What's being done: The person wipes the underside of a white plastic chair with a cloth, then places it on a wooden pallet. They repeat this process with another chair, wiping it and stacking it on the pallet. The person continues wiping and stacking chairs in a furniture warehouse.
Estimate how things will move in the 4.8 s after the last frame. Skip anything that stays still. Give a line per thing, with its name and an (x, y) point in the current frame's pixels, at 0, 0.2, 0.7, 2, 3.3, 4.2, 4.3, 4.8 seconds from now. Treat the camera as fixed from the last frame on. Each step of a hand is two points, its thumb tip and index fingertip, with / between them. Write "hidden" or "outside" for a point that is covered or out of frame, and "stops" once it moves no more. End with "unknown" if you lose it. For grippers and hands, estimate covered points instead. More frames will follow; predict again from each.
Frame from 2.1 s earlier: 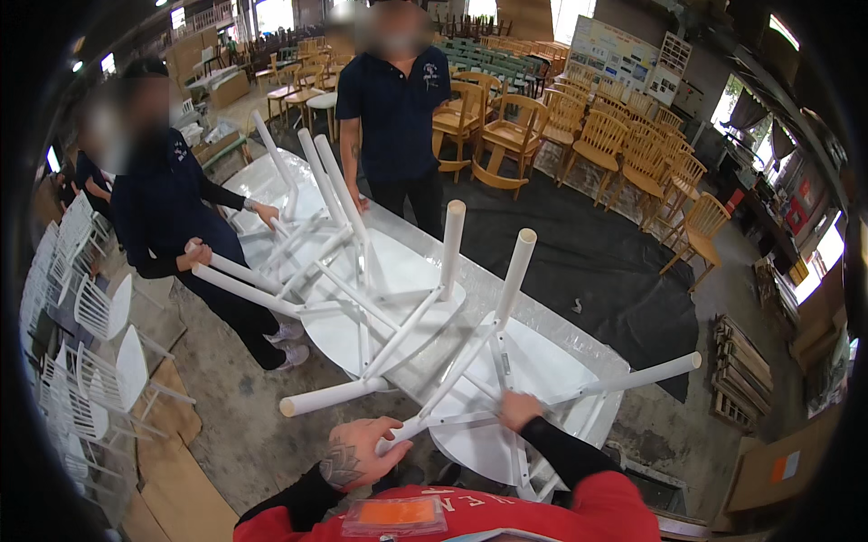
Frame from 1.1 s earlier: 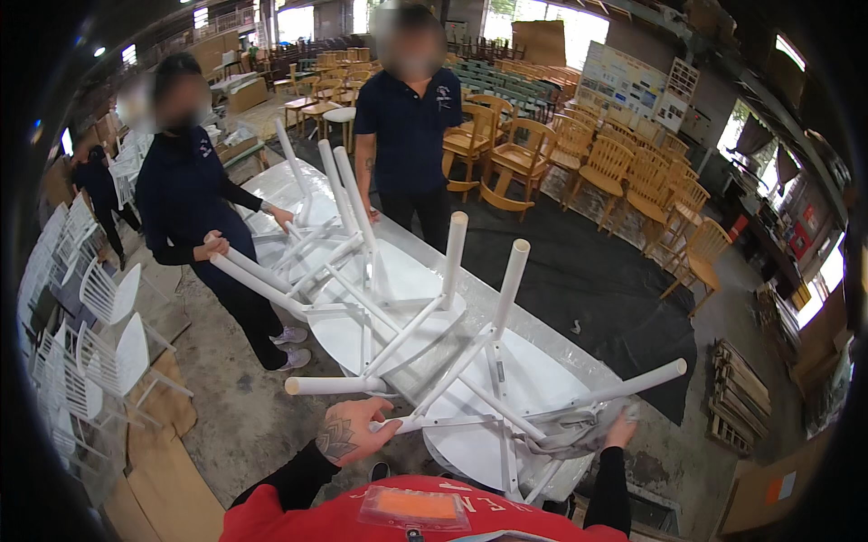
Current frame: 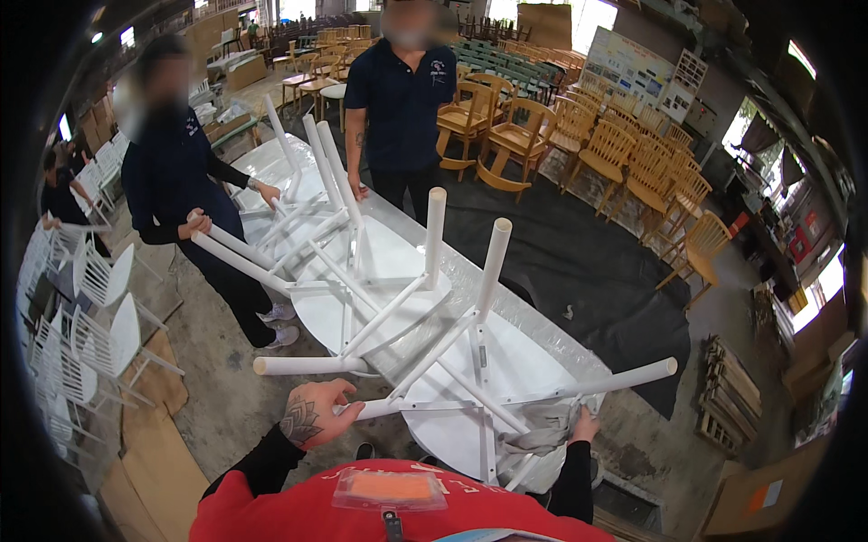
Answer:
grey wiping cloth: (549, 425) (530, 422) (541, 423) (492, 467) (501, 493) (501, 521) outside (465, 409)
white spindle-back chair: (483, 393) (482, 395) (505, 395) (488, 417) (495, 425) (484, 433) (478, 432) (483, 416)
left hand: (359, 409)/(349, 393) (357, 411)/(346, 394) (341, 403)/(339, 394) (358, 389)/(354, 385) (342, 372)/(337, 371) (346, 377)/(339, 375) (344, 380)/(338, 378) (344, 404)/(340, 401)
right hand: (583, 399)/(580, 401) (558, 394)/(567, 394) (567, 390)/(567, 392) (507, 463)/(515, 467) (517, 490)/(490, 480) (520, 521)/(495, 514) outside/(504, 541) (462, 422)/(482, 420)

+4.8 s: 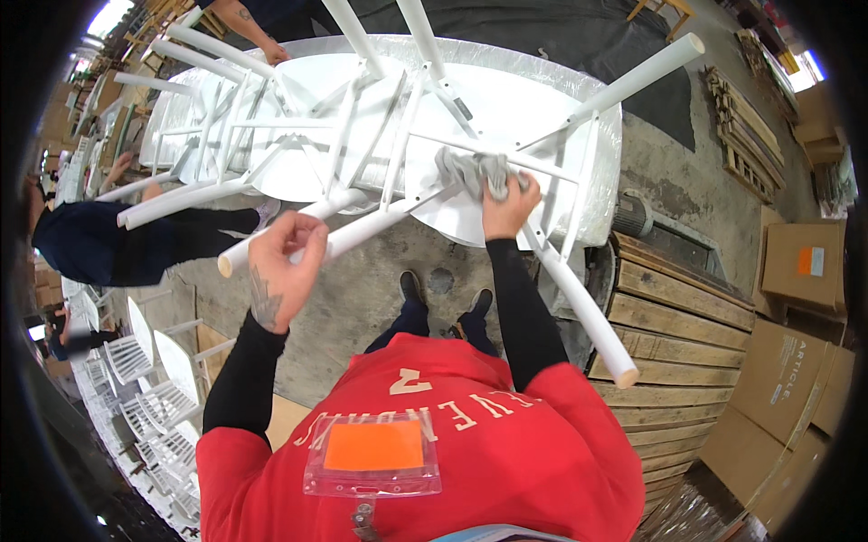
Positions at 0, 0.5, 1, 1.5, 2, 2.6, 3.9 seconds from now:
grey wiping cloth: (475, 172) (451, 184) (493, 166) (507, 163) (500, 190) (482, 191) (498, 126)
white spindle-back chair: (488, 156) (452, 138) (447, 132) (464, 134) (486, 150) (456, 141) (486, 129)
left hand: (318, 233)/(314, 233) (335, 262)/(331, 250) (355, 263)/(348, 247) (351, 259)/(346, 245) (333, 256)/(331, 244) (343, 262)/(339, 248) (319, 257)/(323, 248)
right hand: (479, 188)/(500, 177) (461, 189)/(481, 178) (486, 181)/(503, 167) (466, 187)/(481, 171) (510, 210)/(510, 199) (467, 225)/(470, 212) (491, 154)/(494, 148)

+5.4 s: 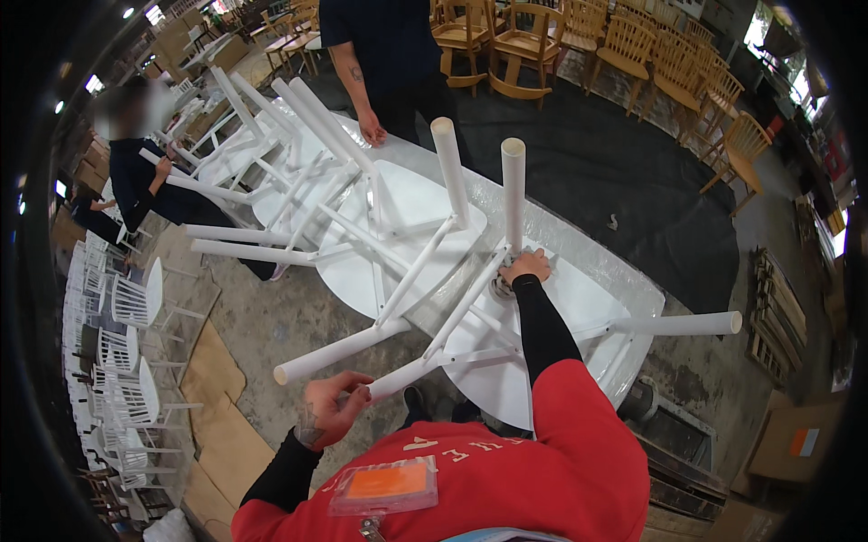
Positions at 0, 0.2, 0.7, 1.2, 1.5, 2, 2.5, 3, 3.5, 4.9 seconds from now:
grey wiping cloth: (503, 279) (510, 278) (504, 281) (504, 282) (503, 283) (501, 284) (503, 284) (505, 282) (528, 289) (552, 324)
right hand: (501, 271)/(525, 258) (504, 266)/(531, 254) (506, 263)/(522, 257) (507, 262)/(525, 256) (507, 262)/(525, 256) (505, 263)/(525, 256) (504, 263)/(523, 255) (505, 262)/(527, 254) (518, 283)/(539, 286) (557, 342)/(559, 335)

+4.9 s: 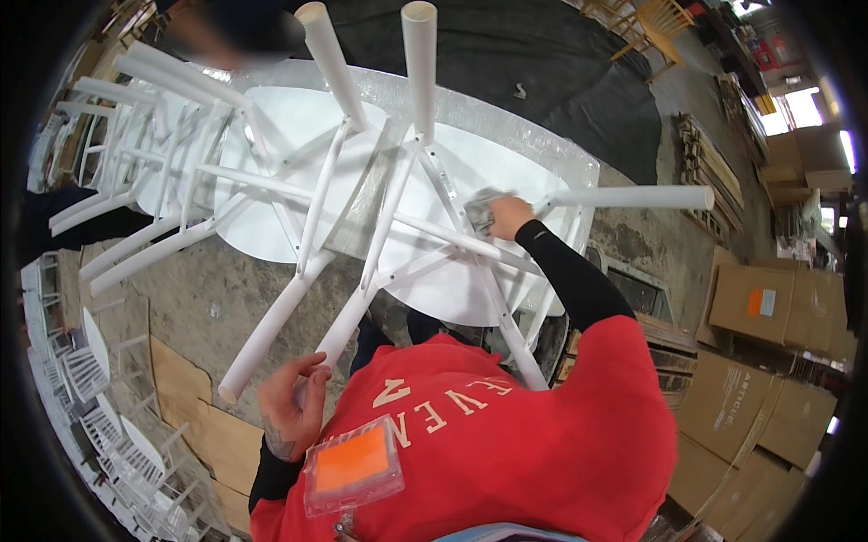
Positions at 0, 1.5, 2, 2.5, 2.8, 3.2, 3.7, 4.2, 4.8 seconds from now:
grey wiping cloth: (484, 210) (480, 216) (484, 244) (423, 207) (414, 207) (413, 206) (483, 235) (472, 215) (480, 206)
white spindle-back chair: (468, 237) (464, 249) (461, 251) (468, 254) (467, 250) (467, 252) (471, 254) (456, 262) (442, 269)
left hand: (321, 375)/(318, 360) (313, 361)/(310, 345) (320, 372)/(316, 353) (325, 358)/(319, 344) (325, 357)/(318, 342) (350, 385)/(338, 354) (355, 386)/(345, 349) (361, 384)/(360, 360) (364, 386)/(359, 366)
right hand: (494, 228)/(494, 220) (490, 222)/(487, 205) (513, 280)/(499, 277) (438, 254)/(429, 239) (423, 252)/(421, 240) (431, 241)/(424, 240) (498, 268)/(489, 266) (477, 255)/(472, 252) (477, 247)/(475, 244)

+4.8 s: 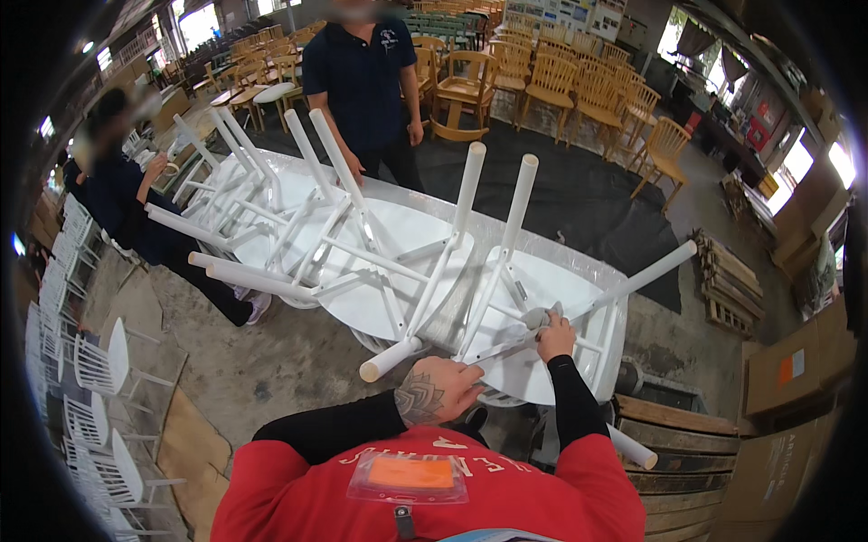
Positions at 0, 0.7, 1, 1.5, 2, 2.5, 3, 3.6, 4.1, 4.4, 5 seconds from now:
grey wiping cloth: (538, 320) (511, 344) (527, 349) (528, 348) (452, 425) (499, 332) (403, 248) stops
white spindle-back chair: (532, 328) (567, 329) (556, 329) (541, 329) (538, 335) (528, 332) (528, 332) (555, 363) (599, 382) (592, 356) (597, 316)
left hand: (482, 394)/(479, 379) (465, 391)/(474, 380) (466, 393)/(471, 381) (476, 389)/(478, 377) (474, 377)/(472, 367) (413, 441)/(414, 423) (365, 415)/(361, 416) (463, 369)/(456, 368) (611, 331)/(593, 336) (669, 299)/(644, 292) (466, 381)/(445, 363)
right hand: (543, 339)/(541, 337) (499, 354)/(502, 349) (508, 360)/(513, 350) (509, 366)/(517, 350) (462, 433)/(455, 423) (533, 352)/(526, 317) (461, 320)/(456, 321) (495, 497)/(487, 505) (509, 388)/(546, 353) (515, 348)/(539, 328) (606, 313)/(614, 299)

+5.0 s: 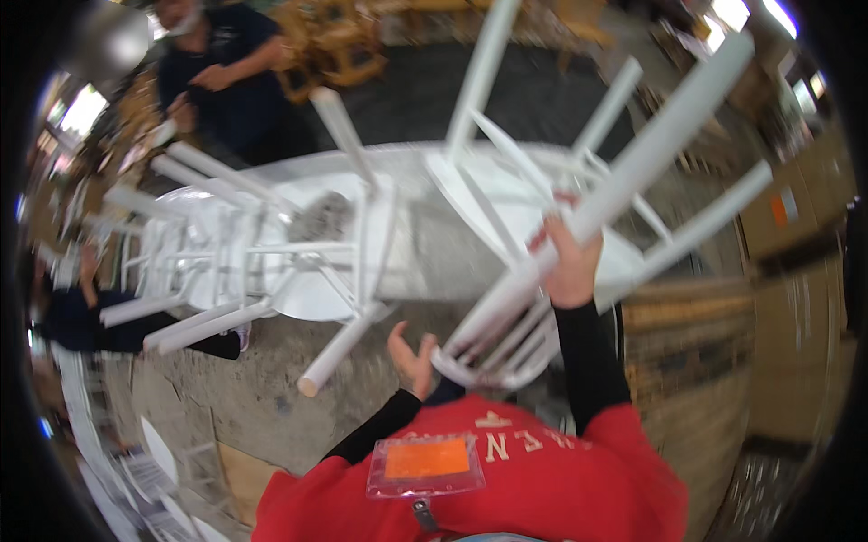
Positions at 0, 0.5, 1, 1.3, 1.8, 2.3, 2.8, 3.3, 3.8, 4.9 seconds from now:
white spindle-back chair: (536, 224) (564, 208) (762, 329) (789, 425) (756, 497) (737, 526) (746, 499) (746, 499) (746, 499) hidden
left hand: (431, 333)/(405, 321) (414, 329)/(443, 338) (470, 326)/(463, 306) (812, 356)/(822, 307) unknown
right hand: (545, 218)/(552, 195) (622, 208)/(622, 177) (807, 393)/(800, 387) (754, 491)/(753, 484) (695, 517)/(703, 510) (675, 526)/(683, 519) (677, 462)/(674, 450) (485, 364)/(482, 356) (642, 159)/(650, 149) (338, 242)/(302, 242)

